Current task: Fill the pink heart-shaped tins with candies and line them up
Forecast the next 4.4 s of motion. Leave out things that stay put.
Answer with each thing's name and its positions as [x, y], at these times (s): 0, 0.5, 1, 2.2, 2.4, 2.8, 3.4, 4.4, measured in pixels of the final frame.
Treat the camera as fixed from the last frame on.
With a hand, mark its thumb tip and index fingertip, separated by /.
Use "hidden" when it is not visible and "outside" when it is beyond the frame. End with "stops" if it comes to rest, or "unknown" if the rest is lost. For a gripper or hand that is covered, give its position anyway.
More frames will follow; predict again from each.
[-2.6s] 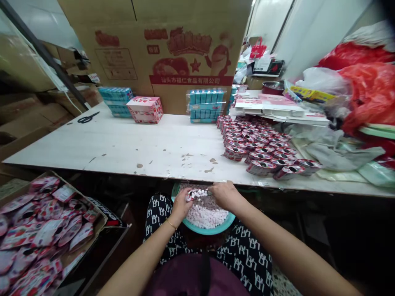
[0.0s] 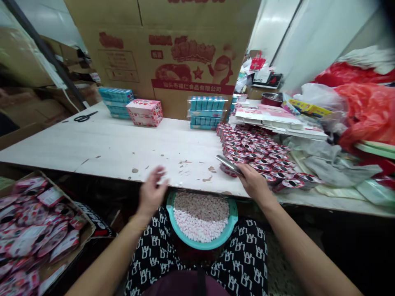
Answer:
metal scoop: [227, 164] [215, 224] [196, 219] [205, 204] [204, 208] [213, 207] [200, 208] [211, 209]
pink candy tin: hidden hidden [34, 283] [190, 204] [192, 208] [186, 206] [175, 206] [186, 206]
left hand: [162, 182]/[155, 168] [69, 263]/[59, 252] [29, 264]/[32, 259] [190, 210]/[192, 200] [192, 213]/[195, 202] [187, 209]/[187, 201] [177, 210]/[176, 201] [186, 211]/[188, 203]
right hand: [236, 175]/[231, 167] [224, 226]/[216, 223] [201, 222]/[198, 216] [218, 209]/[212, 203] [215, 211]/[211, 209] [223, 212]/[220, 212] [210, 215]/[206, 208] [223, 215]/[219, 209]

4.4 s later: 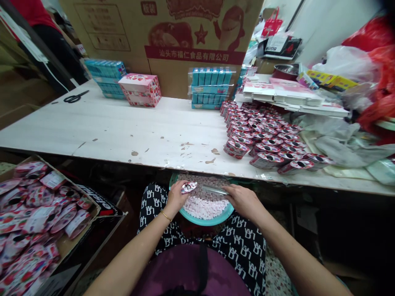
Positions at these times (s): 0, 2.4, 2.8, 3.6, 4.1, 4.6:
metal scoop: [214, 190] [199, 195] [212, 190] [217, 189] [199, 193] [202, 190]
pink candy tin: [189, 187] [232, 157] stops
pink candy tin: hidden hidden [186, 190] [188, 187] [172, 185] [187, 191]
right hand: [227, 195]/[222, 190] [207, 201]/[204, 194] [223, 197]/[217, 190] [226, 193]/[222, 191] [209, 199]/[206, 193] [214, 192]/[213, 194]

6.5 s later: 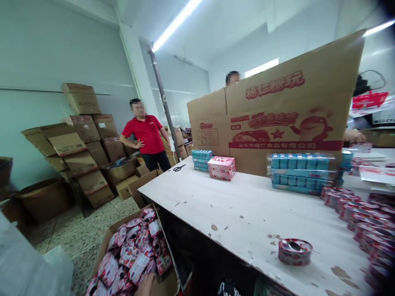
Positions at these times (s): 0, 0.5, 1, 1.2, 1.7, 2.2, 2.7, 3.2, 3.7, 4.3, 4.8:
pink candy tin: hidden hidden [199, 281] [251, 294] outside outside outside outside outside [300, 249] [297, 247]

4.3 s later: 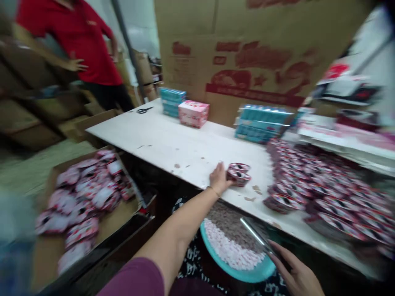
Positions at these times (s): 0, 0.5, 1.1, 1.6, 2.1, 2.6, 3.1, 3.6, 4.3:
metal scoop: [256, 235] [241, 234] [228, 233] [244, 228] [247, 231] [231, 231] [241, 228] [242, 224] [238, 224]
pink candy tin: hidden [81, 251] [118, 213] [216, 219] [226, 223] [210, 211] [216, 219] stops
left hand: [240, 184]/[227, 164] [96, 225]/[92, 216] [119, 214]/[120, 204] [218, 227]/[221, 214] [225, 229]/[231, 219] [216, 220]/[214, 208] [219, 226]/[222, 215] [222, 225]/[220, 214] [227, 228]/[221, 214]

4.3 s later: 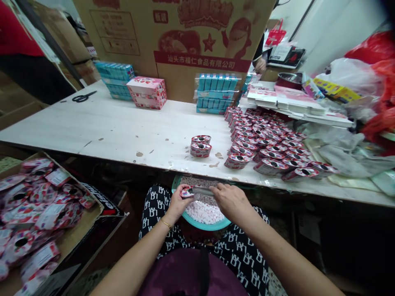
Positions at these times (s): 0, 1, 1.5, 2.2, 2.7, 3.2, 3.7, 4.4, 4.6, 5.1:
metal scoop: [202, 191] [208, 206] [206, 200] [209, 193] [218, 196] [210, 195] [204, 199] [203, 191] [204, 191] [209, 205]
pink candy tin: [187, 192] [204, 155] stops
pink candy tin: hidden hidden hidden [173, 198] [194, 195] [197, 196] [179, 192] [191, 194] [192, 193] [176, 193]
right hand: [220, 193]/[214, 190] [212, 207]/[209, 203] [208, 205]/[205, 199] [217, 200]/[213, 193] [228, 203]/[222, 197] [220, 197]/[217, 197] [210, 205]/[207, 200] [214, 194]/[211, 194] [214, 193]/[212, 193] [215, 209]/[211, 204]

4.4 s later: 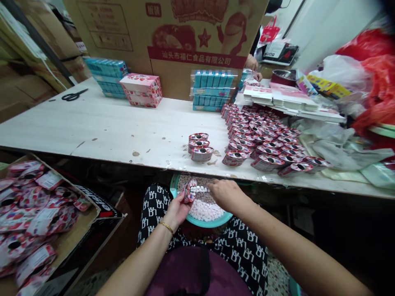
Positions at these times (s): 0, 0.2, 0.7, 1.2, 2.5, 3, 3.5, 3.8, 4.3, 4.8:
metal scoop: [202, 189] [203, 189] [208, 203] [204, 192] [217, 204] [215, 203] [197, 196] [195, 198] [209, 193] [211, 196]
pink candy tin: [189, 192] [190, 192] [174, 192] [188, 192] [203, 161] stops
pink candy tin: hidden hidden hidden hidden hidden hidden hidden [170, 198] [185, 193] [197, 196]
left hand: [186, 192]/[186, 190] [185, 193]/[186, 191] [171, 194]/[172, 192] [183, 195]/[184, 192] unknown
right hand: [213, 192]/[210, 192] [213, 191]/[211, 191] [214, 207]/[210, 202] [215, 196]/[211, 190] [228, 209]/[225, 207] [229, 204]/[221, 203] [198, 202]/[195, 197] [203, 204]/[200, 199] [222, 202]/[216, 195] [219, 200]/[217, 200]

